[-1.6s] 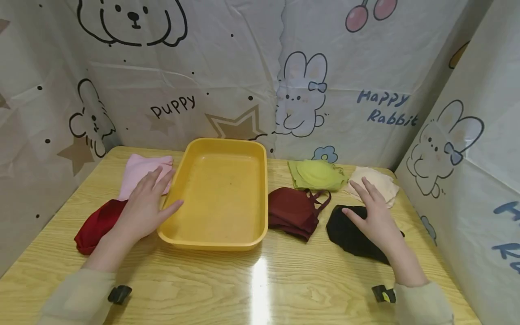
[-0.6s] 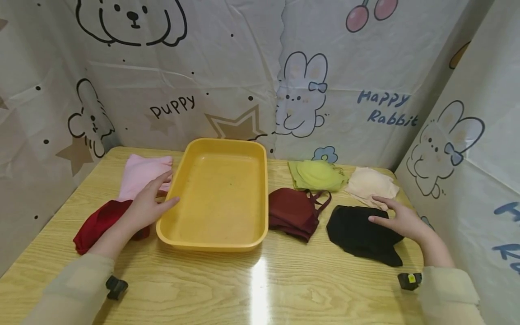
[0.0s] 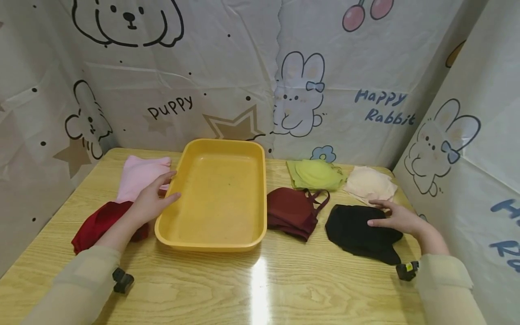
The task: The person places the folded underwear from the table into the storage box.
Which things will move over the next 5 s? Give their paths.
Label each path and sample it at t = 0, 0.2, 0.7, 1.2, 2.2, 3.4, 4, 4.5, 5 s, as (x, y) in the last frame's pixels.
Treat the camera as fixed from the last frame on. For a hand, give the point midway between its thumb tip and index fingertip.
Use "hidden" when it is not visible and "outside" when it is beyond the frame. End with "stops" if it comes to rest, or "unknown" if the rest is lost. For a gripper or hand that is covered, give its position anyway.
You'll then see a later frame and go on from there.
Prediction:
black folded underwear: (361, 231) (361, 231) (359, 234) (358, 234) (356, 232) (357, 220) (345, 209) (330, 199) (311, 189)
right hand: (364, 210) (363, 212) (357, 216) (358, 218) (360, 211) (367, 197) (358, 186) (347, 176) (330, 166)

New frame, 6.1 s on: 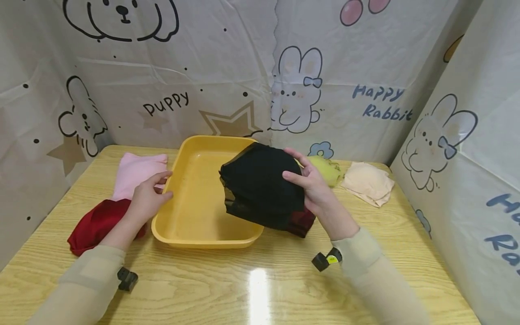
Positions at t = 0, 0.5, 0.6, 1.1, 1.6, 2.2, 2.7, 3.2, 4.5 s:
black folded underwear: (262, 184) (243, 184) (239, 184) (227, 189) (214, 203) (209, 213) (209, 216) stops
right hand: (283, 161) (265, 161) (262, 161) (245, 168) (225, 181) (213, 195) (215, 200) (217, 204) (226, 184)

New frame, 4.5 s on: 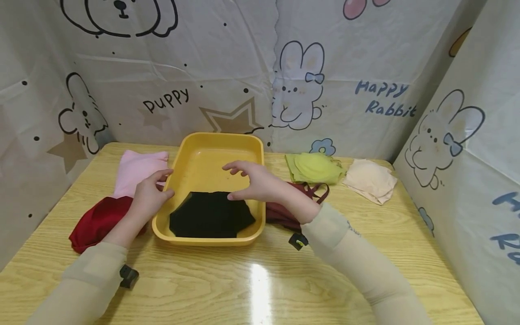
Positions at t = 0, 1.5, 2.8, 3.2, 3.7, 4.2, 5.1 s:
right hand: (227, 182) (292, 158) (299, 186) (296, 190) (294, 192) (293, 193) (296, 201)

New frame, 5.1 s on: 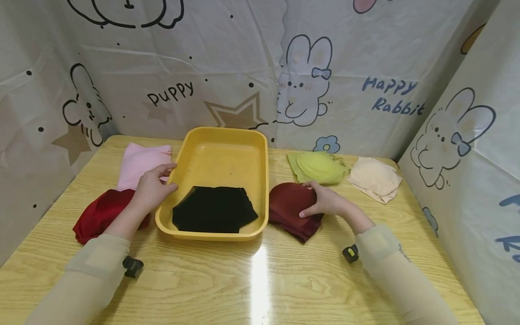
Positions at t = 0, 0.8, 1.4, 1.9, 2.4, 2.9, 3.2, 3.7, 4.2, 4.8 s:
maroon folded bra with straps: (295, 209) (296, 207) (297, 207) (297, 206) (300, 201) (304, 195) (304, 190) (297, 175) (282, 162) (262, 151)
right hand: (299, 198) (300, 195) (303, 188) (302, 186) (305, 181) (311, 174) (312, 167) (306, 152) (293, 138) (276, 128)

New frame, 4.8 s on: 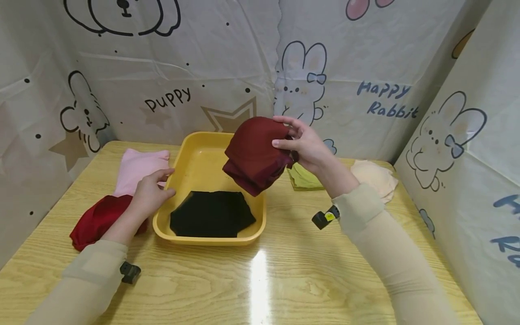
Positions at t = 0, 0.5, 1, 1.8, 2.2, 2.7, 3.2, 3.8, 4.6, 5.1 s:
maroon folded bra with straps: (258, 154) (242, 149) (233, 147) (232, 157) (229, 162) (223, 164) (219, 166) (215, 168) stops
right hand: (272, 132) (258, 131) (249, 133) (244, 144) (242, 149) (237, 153) (234, 158) (231, 161) (232, 168) (231, 166)

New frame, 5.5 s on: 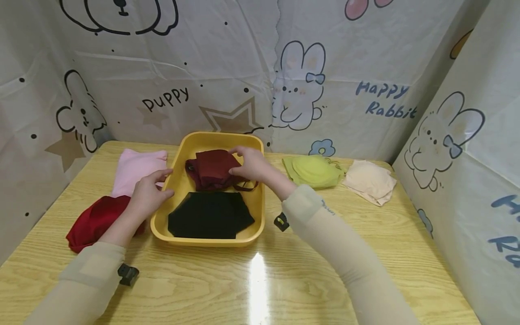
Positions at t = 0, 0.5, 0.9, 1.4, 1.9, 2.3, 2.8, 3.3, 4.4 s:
right hand: (230, 161) (236, 157) (245, 153) (258, 147) (281, 145) (305, 146) (327, 148) (335, 151) (335, 169)

